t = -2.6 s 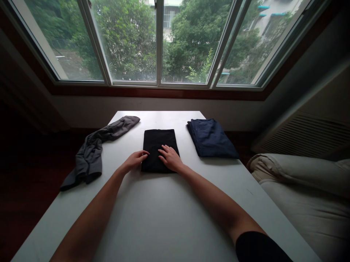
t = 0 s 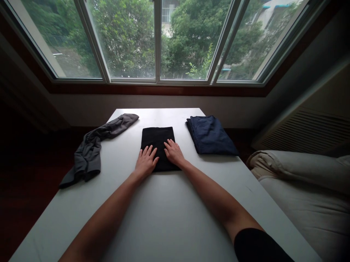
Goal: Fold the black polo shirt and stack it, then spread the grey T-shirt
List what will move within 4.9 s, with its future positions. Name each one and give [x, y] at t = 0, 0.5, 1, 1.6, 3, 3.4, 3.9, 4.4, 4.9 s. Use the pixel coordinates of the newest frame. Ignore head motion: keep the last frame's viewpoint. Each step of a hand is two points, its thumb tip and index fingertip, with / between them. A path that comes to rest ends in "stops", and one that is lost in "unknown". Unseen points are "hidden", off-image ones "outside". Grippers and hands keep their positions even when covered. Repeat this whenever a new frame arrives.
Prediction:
black folded polo shirt: [158, 148] [158, 148] [159, 155] [165, 174] [170, 182] stops
left hand: [158, 157]/[157, 148] [152, 154]/[151, 146] [158, 170]/[156, 155] [164, 204]/[166, 181] [157, 156]/[155, 146] [152, 155]/[149, 146] [148, 153]/[144, 145] [148, 153]/[148, 146] [148, 153]/[149, 147]
right hand: [165, 149]/[164, 142] [156, 158]/[155, 149] [158, 179]/[159, 158] [166, 211]/[164, 183] [172, 158]/[173, 149] [175, 158]/[176, 149] [177, 157]/[176, 149] [180, 154]/[178, 150] [184, 151]/[180, 150]

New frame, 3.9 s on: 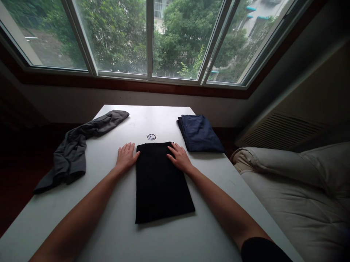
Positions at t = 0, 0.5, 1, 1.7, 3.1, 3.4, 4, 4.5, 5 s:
left hand: [138, 152]/[135, 144] [138, 151]/[138, 144] [138, 151]/[140, 145] [143, 154]/[145, 147] [151, 161]/[151, 150] unknown
right hand: [168, 155]/[167, 147] [171, 152]/[169, 148] [175, 149]/[171, 148] [178, 148]/[175, 147] [176, 148]/[174, 145] [176, 147]/[174, 144] [173, 150]/[173, 141] [164, 159]/[165, 148] [165, 159]/[165, 147]

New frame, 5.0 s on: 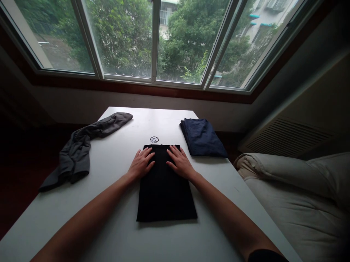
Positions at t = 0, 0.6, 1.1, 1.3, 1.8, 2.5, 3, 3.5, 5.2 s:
black folded polo shirt: [165, 180] [165, 180] [165, 180] [165, 180] [165, 180] [162, 174] [160, 173] [160, 179] [196, 219]
left hand: [154, 163]/[156, 154] [158, 166]/[161, 156] [160, 166]/[164, 155] [162, 163]/[165, 154] [164, 166]/[164, 154] [155, 157]/[155, 148] [145, 150]/[145, 145] [147, 225]/[159, 207] [165, 188]/[160, 185]
right hand: [167, 162]/[167, 151] [166, 163]/[162, 154] [166, 162]/[163, 154] [168, 160]/[167, 152] [165, 169]/[165, 154] [164, 165]/[164, 154] [168, 160]/[168, 154] [185, 211]/[178, 196] [234, 196]/[223, 187]

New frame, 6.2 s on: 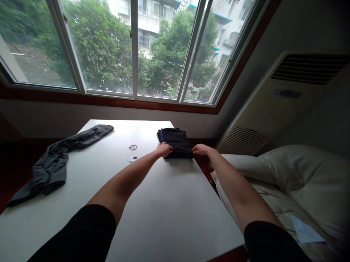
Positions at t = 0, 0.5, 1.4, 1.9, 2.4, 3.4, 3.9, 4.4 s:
grey printed T-shirt: [57, 156] [57, 156] [85, 168] [120, 196] [121, 196] [125, 189] stops
left hand: [175, 149]/[176, 148] [143, 154]/[145, 149] [107, 181]/[109, 177] [126, 171]/[127, 173] [101, 161]/[96, 158] unknown
right hand: [193, 151]/[192, 151] [172, 150]/[174, 144] [168, 148]/[168, 146] [135, 162]/[134, 159] [121, 164]/[123, 162] [143, 151]/[144, 150] [148, 141]/[148, 143] [176, 136]/[173, 138]

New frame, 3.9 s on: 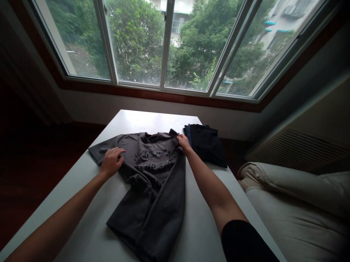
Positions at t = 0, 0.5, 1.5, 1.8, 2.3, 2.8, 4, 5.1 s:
grey printed T-shirt: [152, 181] [154, 181] [143, 181] [143, 187] [147, 194] [152, 187] stops
left hand: [124, 159]/[127, 153] [102, 174]/[105, 176] [106, 209]/[111, 212] [81, 237]/[80, 236] [132, 183]/[133, 184] [141, 142]/[138, 139] [138, 145]/[137, 142] [134, 136]/[133, 133]
right hand: [178, 137]/[178, 139] [212, 136]/[207, 137] [149, 224]/[147, 217] [177, 247]/[173, 240] [176, 200]/[173, 202] [161, 145]/[162, 139] [159, 145]/[159, 144] [165, 136]/[165, 132]

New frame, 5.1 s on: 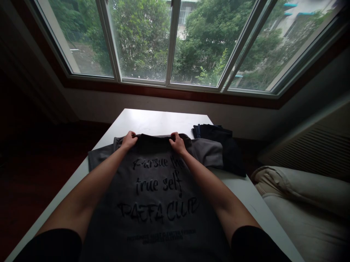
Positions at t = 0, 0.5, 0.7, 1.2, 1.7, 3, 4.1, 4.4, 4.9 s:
grey printed T-shirt: [157, 195] [157, 194] [157, 193] [157, 189] [156, 177] [157, 170] stops
left hand: [137, 139]/[136, 135] [144, 146]/[140, 140] [145, 146]/[141, 140] [146, 142]/[142, 136] [147, 135]/[144, 130] [145, 130]/[142, 126] [140, 131]/[137, 126] stops
right hand: [171, 140]/[171, 135] [166, 147]/[168, 141] [165, 147]/[168, 140] [165, 145]/[169, 138] unknown

